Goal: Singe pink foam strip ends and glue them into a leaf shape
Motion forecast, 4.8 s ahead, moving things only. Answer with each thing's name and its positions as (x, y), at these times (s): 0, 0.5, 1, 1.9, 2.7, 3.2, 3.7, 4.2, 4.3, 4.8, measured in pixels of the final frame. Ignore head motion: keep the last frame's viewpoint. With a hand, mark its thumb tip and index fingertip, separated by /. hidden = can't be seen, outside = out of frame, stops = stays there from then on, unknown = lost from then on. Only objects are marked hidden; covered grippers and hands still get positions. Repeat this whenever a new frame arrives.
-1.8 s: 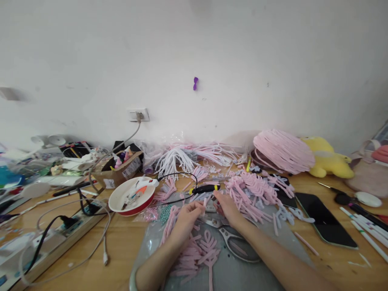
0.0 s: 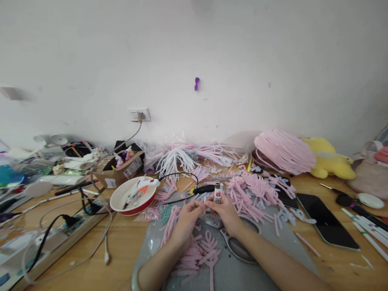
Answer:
small white lighter: (218, 194) (217, 193) (218, 192) (216, 203) (213, 203) (213, 203) (216, 193) (216, 194) (216, 194) (219, 199)
left hand: (206, 205)/(203, 212) (208, 207)/(202, 212) (208, 206)/(204, 211) (206, 206)/(202, 213) (206, 208)/(204, 213) (207, 207)/(205, 214) (207, 205)/(203, 211) (207, 206)/(201, 211) (207, 206)/(200, 210) (205, 205)/(194, 209)
right hand: (205, 202)/(210, 202) (205, 202)/(210, 201) (207, 203)/(211, 200) (213, 187)/(212, 205) (212, 193)/(212, 209) (211, 192)/(212, 209) (207, 200)/(210, 202) (205, 203)/(209, 201) (205, 203)/(209, 202) (218, 184)/(214, 203)

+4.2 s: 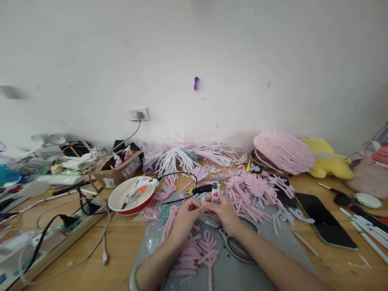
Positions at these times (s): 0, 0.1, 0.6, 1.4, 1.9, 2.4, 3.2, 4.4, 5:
small white lighter: (215, 194) (215, 194) (217, 198) (212, 202) (211, 203) (214, 202) (219, 200) (217, 196) (213, 201)
short pink fuzzy strip: (202, 204) (203, 204) (201, 202) (203, 204) (203, 204) (203, 205) (203, 203) (193, 231) (191, 231)
left hand: (206, 205)/(200, 210) (205, 206)/(199, 210) (203, 205)/(193, 209) (206, 207)/(194, 210) (207, 207)/(193, 209) (206, 208)/(193, 209) (205, 205)/(192, 206) (185, 246)/(192, 243) (184, 239)/(188, 244)
right hand: (204, 203)/(208, 201) (204, 203)/(208, 202) (217, 184)/(213, 203) (211, 193)/(213, 210) (211, 193)/(212, 210) (212, 188)/(213, 206) (217, 185)/(213, 202) (218, 191)/(212, 198) (213, 203)/(213, 204)

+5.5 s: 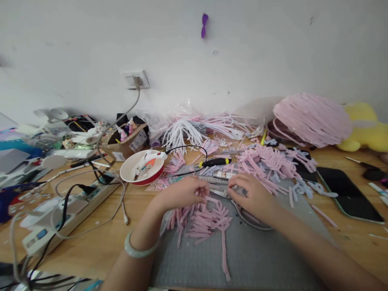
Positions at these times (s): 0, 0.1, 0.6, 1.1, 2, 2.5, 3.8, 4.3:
short pink fuzzy strip: (211, 199) (217, 196) (227, 193) (228, 194) (229, 193) (214, 176) (226, 191) (229, 191)
pink fuzzy leaf with stem: (222, 221) (222, 221) (222, 221) (222, 221) (222, 221) (224, 221) (227, 179) (230, 178)
left hand: (205, 201)/(208, 200) (210, 198)/(212, 198) (227, 194)/(226, 194) (225, 192)/(225, 196) (227, 195)/(223, 199) (217, 176)/(211, 180) (230, 191)/(228, 196) (232, 191)/(227, 192)
right hand: (231, 188)/(230, 190) (229, 191)/(228, 191) (232, 194)/(231, 195) (234, 192)/(233, 195) (235, 196)/(233, 194) (233, 241)/(235, 248) (227, 199)/(231, 207) (232, 190)/(231, 192)

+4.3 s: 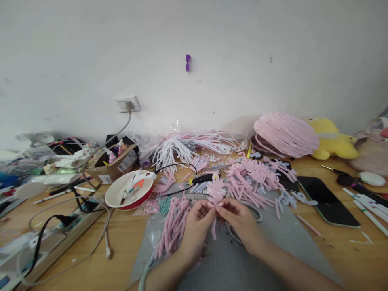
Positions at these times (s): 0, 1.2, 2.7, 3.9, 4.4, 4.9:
short pink fuzzy strip: (215, 207) (216, 205) (214, 209) (166, 197) hidden hidden
pink fuzzy leaf with stem: (216, 194) (216, 194) (211, 197) (171, 184) (218, 212) (226, 231)
white hot glue gun with orange trigger: (136, 184) (136, 184) (136, 184) (132, 183) (165, 116) (227, 132)
left hand: (217, 207)/(213, 209) (218, 206)/(216, 206) (219, 210)/(215, 208) (166, 199)/(168, 200) (198, 232)/(208, 236) (213, 251)/(222, 251)
right hand: (217, 206)/(218, 208) (218, 206)/(218, 209) (217, 206)/(219, 209) (145, 180)/(151, 177) (179, 133)/(177, 138) (230, 148)/(231, 146)

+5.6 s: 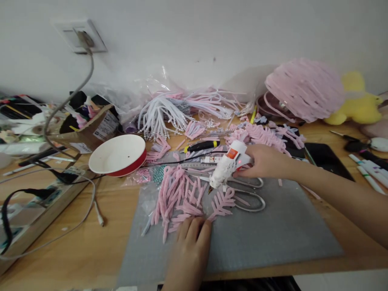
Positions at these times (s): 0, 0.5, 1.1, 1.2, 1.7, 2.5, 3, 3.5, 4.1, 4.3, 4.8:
short pink fuzzy strip: hidden (222, 226) (226, 237) (226, 237) (226, 237) (226, 237) (226, 237) (226, 237) (226, 237) (226, 237) (219, 228)
white hot glue gun with orange trigger: (228, 164) (228, 178) (231, 192) (231, 192) (230, 192) (231, 191) (224, 164) (208, 152) (196, 141) (203, 140) (203, 140)
left hand: (207, 232)/(211, 224) (214, 244)/(222, 232) (223, 254)/(228, 243) (223, 252)/(228, 242) (222, 252)/(228, 241) (222, 252)/(228, 242) (221, 250)/(228, 242) (220, 250)/(227, 246) (219, 250)/(226, 245) (217, 251)/(225, 247) (217, 230)/(220, 234)
right hand: (235, 173)/(233, 161) (239, 183)/(235, 173) (242, 192)/(241, 185) (242, 192)/(240, 184) (243, 190)/(240, 184) (243, 189)/(242, 182) (232, 172)/(229, 159) (207, 143)/(224, 153) (197, 131)/(208, 143) (200, 132)/(208, 139) (234, 230)/(225, 225)

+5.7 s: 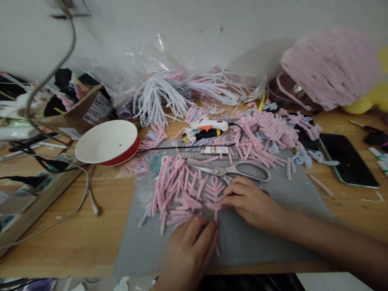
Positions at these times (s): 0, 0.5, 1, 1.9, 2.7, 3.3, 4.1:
right hand: (228, 202)/(219, 207) (227, 205)/(223, 210) (229, 203)/(223, 209) (230, 203)/(219, 207) (227, 205)/(220, 207) (227, 207)/(220, 207) (230, 218)/(224, 214)

